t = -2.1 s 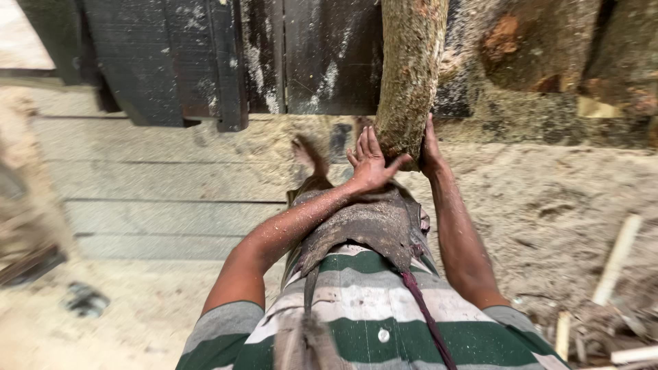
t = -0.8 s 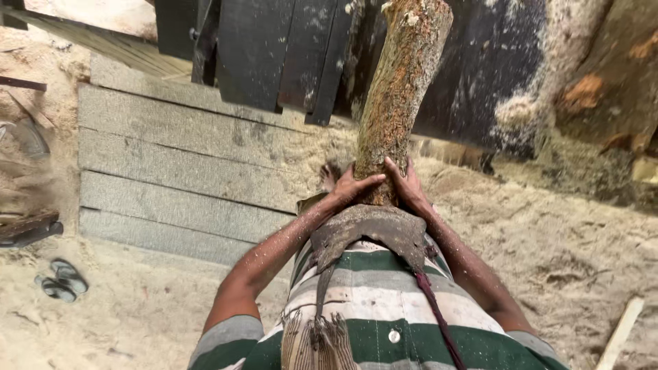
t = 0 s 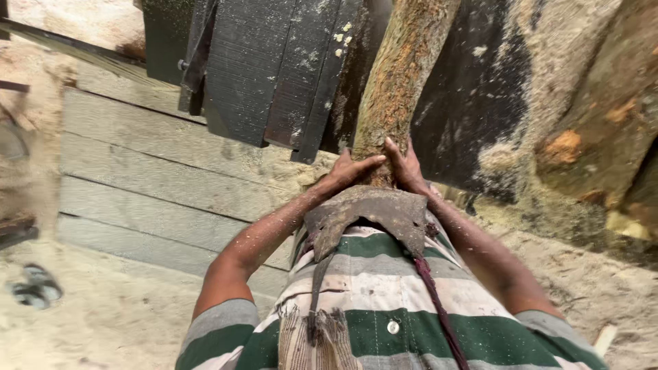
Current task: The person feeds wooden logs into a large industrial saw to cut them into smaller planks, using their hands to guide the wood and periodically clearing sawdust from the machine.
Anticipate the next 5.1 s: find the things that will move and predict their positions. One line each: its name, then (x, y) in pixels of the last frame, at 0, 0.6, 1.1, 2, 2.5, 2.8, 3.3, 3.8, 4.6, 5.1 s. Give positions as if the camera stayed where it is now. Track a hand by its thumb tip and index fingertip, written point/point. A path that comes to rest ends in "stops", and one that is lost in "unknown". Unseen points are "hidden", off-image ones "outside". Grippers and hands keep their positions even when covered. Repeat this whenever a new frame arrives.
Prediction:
thick bark-covered log: (401, 82) (408, 26) (410, 6) (407, 29) (407, 66) (425, 20) (425, 20) (369, 142) (309, 197) (315, 148)
left hand: (380, 162)/(363, 154) (394, 85)/(357, 85) (371, 102)/(365, 68) (380, 79)/(363, 54) (345, 216)/(336, 208) (305, 235)/(297, 229) (296, 219)/(290, 211) (352, 232)/(335, 199) (304, 270)/(275, 224) (306, 222)/(284, 182)
right hand: (389, 142)/(412, 136) (404, 73)/(421, 69) (415, 64)/(433, 54) (431, 40)/(440, 35) (445, 25)/(455, 26) (410, 108)/(433, 90) (385, 138)/(393, 124) (370, 173)/(381, 166) (297, 243)/(337, 220) (309, 200)/(343, 186)

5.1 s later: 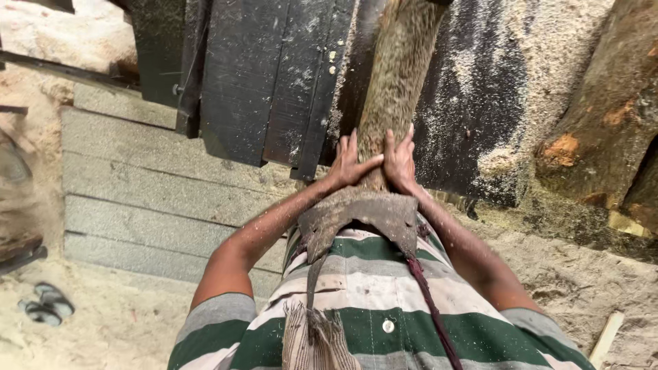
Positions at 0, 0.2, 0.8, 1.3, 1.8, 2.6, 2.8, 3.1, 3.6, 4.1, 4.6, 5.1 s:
thick bark-covered log: (399, 82) (404, 62) (403, 50) (401, 61) (412, 52) (400, 83) (397, 92) (391, 105) (360, 179) (337, 134) (314, 127) (317, 111)
left hand: (382, 162)/(353, 130) (390, 120)/(361, 101) (355, 121)/(364, 88) (358, 101)/(371, 73) (367, 133)/(365, 117) (311, 246)/(307, 239) (307, 248)/(303, 237) (305, 265)/(301, 254) (315, 297)/(312, 265) (291, 233)/(299, 216) (290, 194)/(285, 179) (281, 172)/(291, 155)
right hand: (392, 134)/(417, 127) (393, 104)/(408, 81) (408, 95)/(414, 97) (422, 74)/(419, 78) (458, 28)/(442, 25) (404, 140)/(405, 131) (425, 119)/(425, 114) (425, 101)/(450, 94) (324, 209)/(383, 190) (314, 152)/(362, 142) (288, 181)/(334, 175) (290, 146)/(334, 143)

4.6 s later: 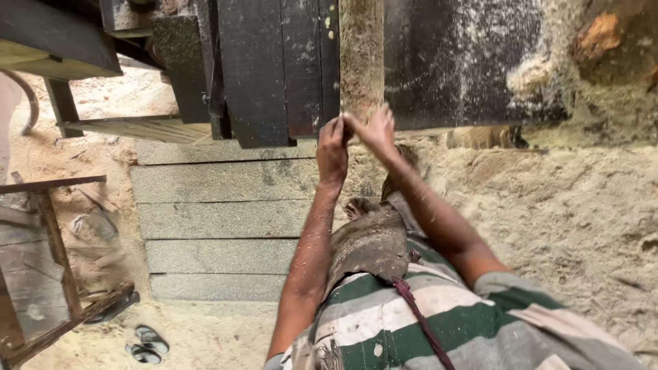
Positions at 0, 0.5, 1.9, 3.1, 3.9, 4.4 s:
thick bark-covered log: (362, 57) (361, 41) hidden hidden hidden hidden
left hand: (350, 128)/(341, 113) (335, 106)/(339, 85) (354, 176)/(354, 169) (374, 211)/(370, 205) (428, 129)/(418, 120) (533, 26)/(512, 43)
right hand: (344, 115)/(392, 100) (341, 83)/(387, 69) (427, 147)/(434, 113) outside outside (520, 59)/(591, 9)

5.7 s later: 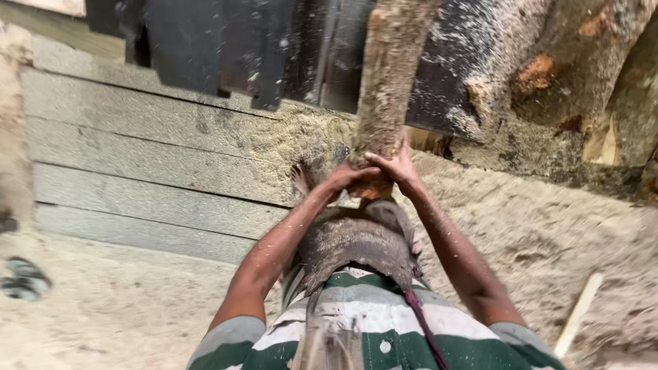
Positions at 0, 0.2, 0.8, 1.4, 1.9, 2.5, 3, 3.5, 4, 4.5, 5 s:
slender curved log: (391, 82) (398, 89) (366, 121) (407, 58) outside outside outside outside outside outside outside
left hand: (371, 172)/(369, 172) (375, 180)/(376, 181) (366, 216)/(337, 192) (385, 174)/(385, 165) (407, 110)/(401, 99) (424, 79)/(414, 83) (449, 50)/(415, 47) (447, 46)/(442, 55) (462, 18)/(447, 31) (379, 140)/(369, 141) (355, 157)/(347, 157)
right hand: (367, 157)/(406, 131) (373, 163)/(419, 145) (354, 223)/(373, 170) (379, 159)/(420, 123) (396, 85)/(448, 47) (414, 49)/(467, 14) (439, 19)/outside (463, 25)/(469, 26) outside outside (492, 88)/(543, 78)

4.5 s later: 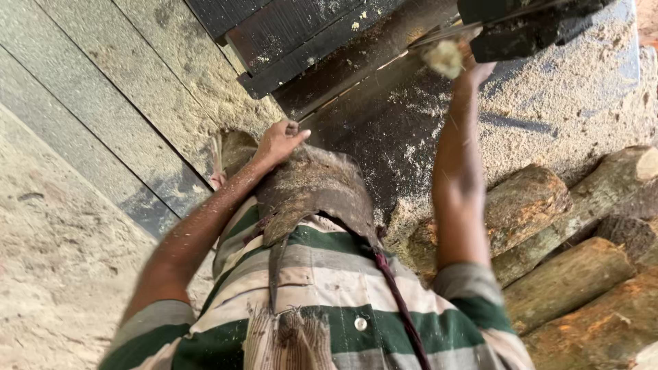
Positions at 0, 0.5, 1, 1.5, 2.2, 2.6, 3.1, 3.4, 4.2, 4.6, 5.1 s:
slender curved log: (448, 57) outside outside (404, 26) (252, 45) (273, 12) outside outside outside outside outside
left hand: (307, 134)/(296, 129) (276, 138)/(267, 132) (285, 97)/(282, 78) (284, 93)/(274, 76) (208, 173)/(205, 118) (207, 158)/(210, 101) (254, 103)/(250, 37) (297, 60)/(296, 6) outside outside (170, 11)/(183, 15)
right hand: (486, 35)/(483, 52) (416, 147)/(449, 161) (403, 144)/(418, 159) (369, 49)/(418, 71) (257, 128)/(289, 128) (259, 109)/(294, 114) (302, 57)/(325, 67) (347, 19)/(358, 36) outside/(368, 2) outside unknown

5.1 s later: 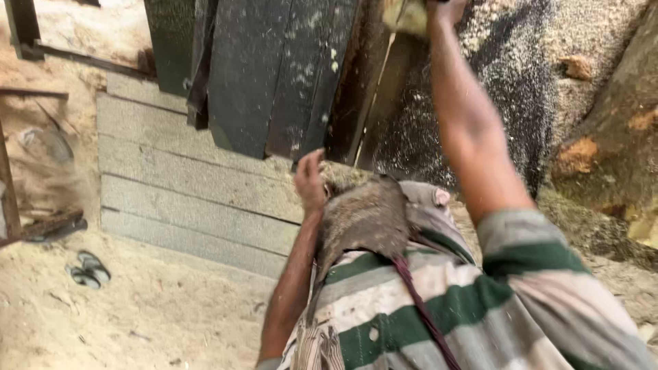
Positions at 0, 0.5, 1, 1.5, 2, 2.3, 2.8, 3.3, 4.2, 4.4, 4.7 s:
slender curved log: (439, 25) (443, 51) (447, 81) (421, 155) (401, 152) (409, 125) (417, 73) (393, 105) (372, 48) (350, 41) hidden
narrow black spacer strip: (327, 82) (335, 87) (329, 174) stops
left hand: (314, 157)/(321, 153) (297, 167)/(311, 163) (317, 220)/(320, 220) (363, 232)/(358, 212) (348, 236)/(349, 229) (381, 234)/(354, 189) (412, 157)/(376, 99) (342, 189)/(351, 166) (346, 46)/(343, 12) (334, 84)/(316, 58) (335, 188)/(339, 171)

